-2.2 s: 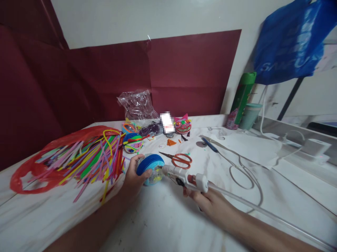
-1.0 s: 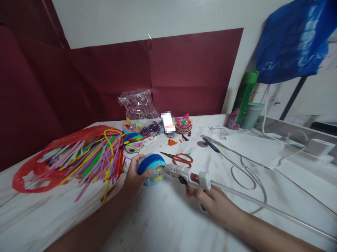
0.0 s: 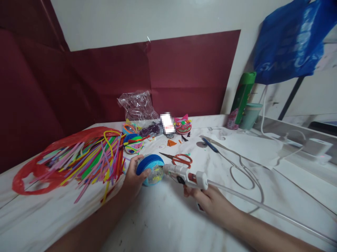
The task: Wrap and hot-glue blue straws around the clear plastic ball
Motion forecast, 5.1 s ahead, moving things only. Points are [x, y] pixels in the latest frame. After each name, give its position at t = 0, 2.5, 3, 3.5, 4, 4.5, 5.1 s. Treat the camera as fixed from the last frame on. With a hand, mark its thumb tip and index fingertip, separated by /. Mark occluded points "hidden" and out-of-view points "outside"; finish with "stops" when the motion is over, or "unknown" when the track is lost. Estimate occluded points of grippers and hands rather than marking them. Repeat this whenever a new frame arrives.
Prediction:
clear plastic ball wrapped in blue: [151, 170] [54, 149] [73, 159] [73, 159] [80, 161] [103, 164] [155, 176]
white hot glue gun: [185, 176] [200, 167] [203, 162] stops
light blue pipe-cleaner straw: hidden hidden hidden hidden [59, 137] [131, 129] [206, 178]
left hand: [149, 168]/[143, 157] [27, 151]/[38, 146] [52, 159]/[60, 152] [54, 158]/[62, 152] [68, 159]/[70, 156] [90, 158]/[92, 151] [153, 176]/[147, 159]
right hand: [190, 188]/[187, 198] [179, 161]/[185, 167] [104, 172]/[104, 176] [94, 175]/[97, 178] [57, 139]/[62, 140] [137, 132]/[143, 136] [169, 173]/[169, 178]

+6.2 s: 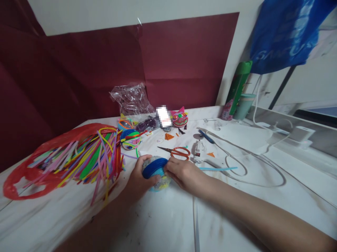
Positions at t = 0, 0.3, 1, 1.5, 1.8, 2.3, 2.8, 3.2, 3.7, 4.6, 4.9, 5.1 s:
light blue pipe-cleaner straw: [203, 169] [203, 170] [206, 176] stops

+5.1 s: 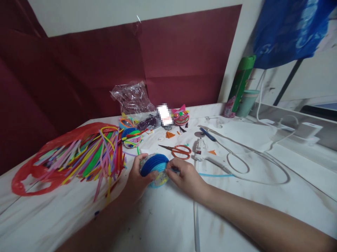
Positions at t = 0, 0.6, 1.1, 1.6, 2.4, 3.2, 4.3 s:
clear plastic ball wrapped in blue: [155, 170] [154, 171] [150, 165] [148, 164] [153, 168] [158, 165] [150, 162]
light blue pipe-cleaner straw: [204, 174] [202, 175] [185, 132] [174, 133] [164, 132] [169, 140] [144, 130]
left hand: [156, 170]/[148, 156] [157, 171]/[147, 157] [145, 161]/[142, 153] [140, 164]/[141, 156] unknown
right hand: [168, 169]/[168, 173] [167, 172]/[166, 172] [187, 158]/[181, 165] [175, 164]/[171, 166] [165, 179]/[165, 157] [165, 169]/[165, 156] [173, 164]/[171, 162]

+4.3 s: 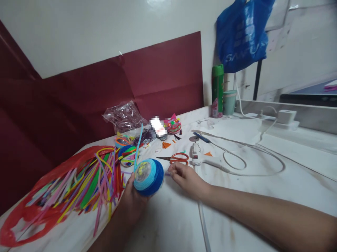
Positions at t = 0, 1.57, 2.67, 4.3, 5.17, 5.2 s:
white hot glue gun: [198, 155] [197, 154] [179, 161] [177, 180] stops
light blue pipe-cleaner straw: [138, 146] [135, 139] [136, 136] [155, 127] [152, 127] [152, 127]
left hand: [136, 174]/[142, 165] [148, 177]/[136, 165] [148, 178]/[135, 167] [154, 184]/[138, 167] stops
right hand: [172, 175]/[168, 173] [198, 153]/[196, 149] [182, 171]/[183, 180] [184, 190]/[183, 195] stops

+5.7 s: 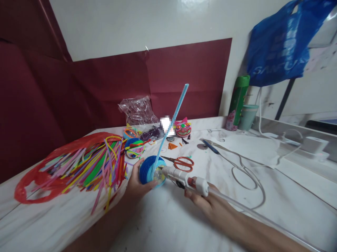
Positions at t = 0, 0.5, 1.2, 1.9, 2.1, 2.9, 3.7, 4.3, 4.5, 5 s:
white hot glue gun: [183, 179] [183, 181] [182, 183] [184, 180] [186, 177] [187, 176] [187, 176] [195, 163] [199, 165] [195, 171]
light blue pipe-cleaner straw: [171, 125] [172, 125] [171, 125] [169, 124] [163, 120] [163, 119] [160, 120] [148, 118] [140, 131] [173, 125]
left hand: [157, 180]/[144, 159] [157, 181]/[144, 159] [158, 180]/[145, 160] [157, 180]/[145, 160] [156, 178]/[143, 158] [156, 179]/[142, 158] [157, 179]/[143, 158] [151, 174]/[141, 158] [151, 175]/[140, 158] [154, 180]/[143, 159]
right hand: [189, 190]/[187, 196] [190, 192]/[187, 198] [188, 196]/[189, 202] [191, 190]/[189, 198] [192, 188]/[189, 195] [193, 188]/[189, 197] [192, 188]/[189, 197] [201, 173]/[200, 174] [209, 172]/[206, 171] [196, 171]/[190, 169]

